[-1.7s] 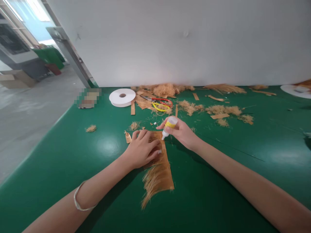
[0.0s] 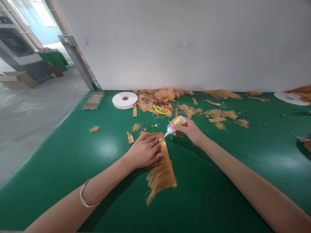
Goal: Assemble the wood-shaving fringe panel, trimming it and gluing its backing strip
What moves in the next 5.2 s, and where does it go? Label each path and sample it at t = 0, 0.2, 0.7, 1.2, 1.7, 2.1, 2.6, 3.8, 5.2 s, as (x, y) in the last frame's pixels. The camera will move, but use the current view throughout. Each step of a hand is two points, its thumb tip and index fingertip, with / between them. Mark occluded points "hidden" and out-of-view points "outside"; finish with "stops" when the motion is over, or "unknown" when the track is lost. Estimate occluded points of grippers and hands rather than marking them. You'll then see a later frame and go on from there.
white glue bottle with yellow label: (176, 125) (175, 126) (171, 129) (171, 129) (171, 128) (171, 129) (172, 128) (171, 129) (170, 132)
right hand: (171, 126)/(172, 126) (169, 128)/(170, 127) (165, 135)/(167, 132) (164, 132)/(169, 132) (163, 130)/(171, 131) (163, 132)/(173, 133) (164, 130)/(175, 132) (164, 132)/(170, 132) (163, 135)/(169, 135)

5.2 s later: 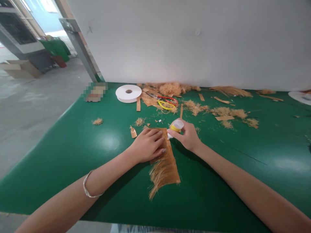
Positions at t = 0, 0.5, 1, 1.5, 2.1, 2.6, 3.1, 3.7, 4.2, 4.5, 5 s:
white glue bottle with yellow label: (175, 127) (176, 127) (177, 130) (177, 133) (181, 139) (184, 145) (183, 137) (181, 133) (186, 148) (191, 156) (195, 164)
right hand: (168, 130)/(174, 131) (167, 130)/(175, 131) (167, 132)/(178, 135) (169, 135)/(180, 138) (172, 141)/(181, 144) (174, 147)/(180, 150) (173, 137)/(182, 141) (171, 134)/(180, 138) (176, 149)/(184, 152) (179, 157)/(186, 161) (184, 167)/(190, 170)

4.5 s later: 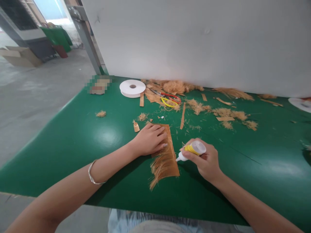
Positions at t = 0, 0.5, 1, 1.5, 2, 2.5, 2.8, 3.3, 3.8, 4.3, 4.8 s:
white glue bottle with yellow label: (192, 150) (197, 158) (198, 156) (192, 141) (198, 120) (212, 110) (209, 106) (202, 103) (199, 102) (191, 107) (190, 111)
left hand: (166, 145)/(167, 137) (166, 144)/(167, 136) (167, 144)/(167, 136) (167, 144)/(167, 136) (166, 144)/(167, 136) (164, 140)/(167, 136) (163, 136)/(164, 134) stops
right hand: (181, 151)/(187, 155) (185, 160)/(190, 164) (185, 157)/(189, 161) (181, 141)/(188, 145) (187, 121)/(194, 126) (200, 109)/(203, 113) (197, 104)/(201, 109) (191, 101)/(198, 106) (189, 100)/(195, 105) (182, 105)/(188, 108) (182, 110)/(186, 113)

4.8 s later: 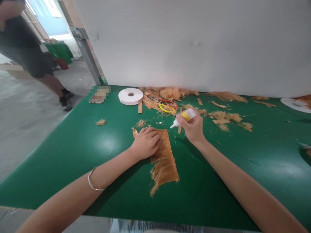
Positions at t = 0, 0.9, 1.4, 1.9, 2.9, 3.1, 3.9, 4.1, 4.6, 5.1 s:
white glue bottle with yellow label: (184, 117) (177, 121) (176, 122) (203, 109) (218, 116) (220, 117) stops
narrow tan wood strip: (180, 124) (180, 124) (180, 124) (180, 124) (180, 124) (180, 124) (180, 124) (180, 124) (184, 113) (183, 113)
long thin green wire: (239, 155) (239, 155) (239, 155) (239, 155) hidden hidden (217, 128) (216, 127) (217, 127) (221, 131)
left hand: (161, 140)/(160, 140) (161, 143)/(161, 141) (164, 146)/(165, 137) (163, 146)/(165, 137) (164, 146)/(165, 135) (163, 145)/(165, 134) (166, 128)/(169, 125) (177, 118)/(178, 111) (177, 122)/(184, 113) (184, 117)/(183, 113)
right hand: (177, 116)/(182, 119) (170, 122)/(175, 123) (169, 122)/(174, 123) (207, 106)/(201, 110) unknown

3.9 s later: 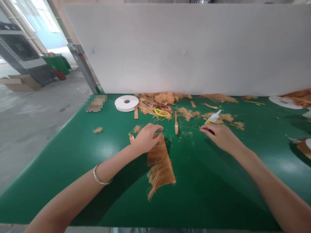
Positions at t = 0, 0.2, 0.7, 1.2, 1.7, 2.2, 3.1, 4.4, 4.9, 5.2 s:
narrow tan wood strip: (176, 122) (176, 122) (176, 118) (176, 118) (167, 108) (172, 105) (156, 118) stops
long thin green wire: (209, 129) (208, 128) (209, 128) (212, 131) (215, 131) (212, 132) (196, 135) (191, 130) stops
left hand: (161, 133)/(164, 129) (171, 122)/(172, 116) (172, 126)/(179, 117) (179, 121)/(177, 117) (172, 115)/(168, 109) (170, 106)/(170, 107) (153, 121)/(148, 126) (159, 144)/(160, 136) stops
right hand: (202, 129)/(200, 131) (201, 129)/(198, 129) (200, 128)/(197, 129) (199, 129)/(197, 129) (206, 127)/(204, 129) (200, 131)/(197, 132) (184, 134)/(181, 135) (182, 133)/(178, 134) (182, 134)/(179, 136) (183, 135)/(179, 137)

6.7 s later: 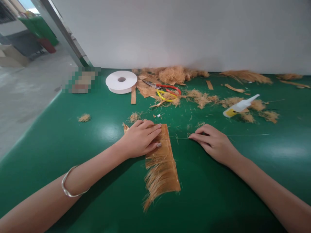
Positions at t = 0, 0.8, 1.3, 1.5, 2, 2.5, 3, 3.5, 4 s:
long thin green wire: (218, 137) (221, 142) (222, 145) (223, 146) (223, 149) (223, 154) (222, 154) (219, 154) (219, 147)
right hand: (195, 138)/(188, 139) (197, 143)/(191, 144) (198, 146)/(192, 147) (199, 147)/(193, 148) (200, 150)/(193, 152) (201, 154)/(194, 156) (202, 154)/(194, 157) (204, 153)/(195, 157) (201, 146)/(194, 150)

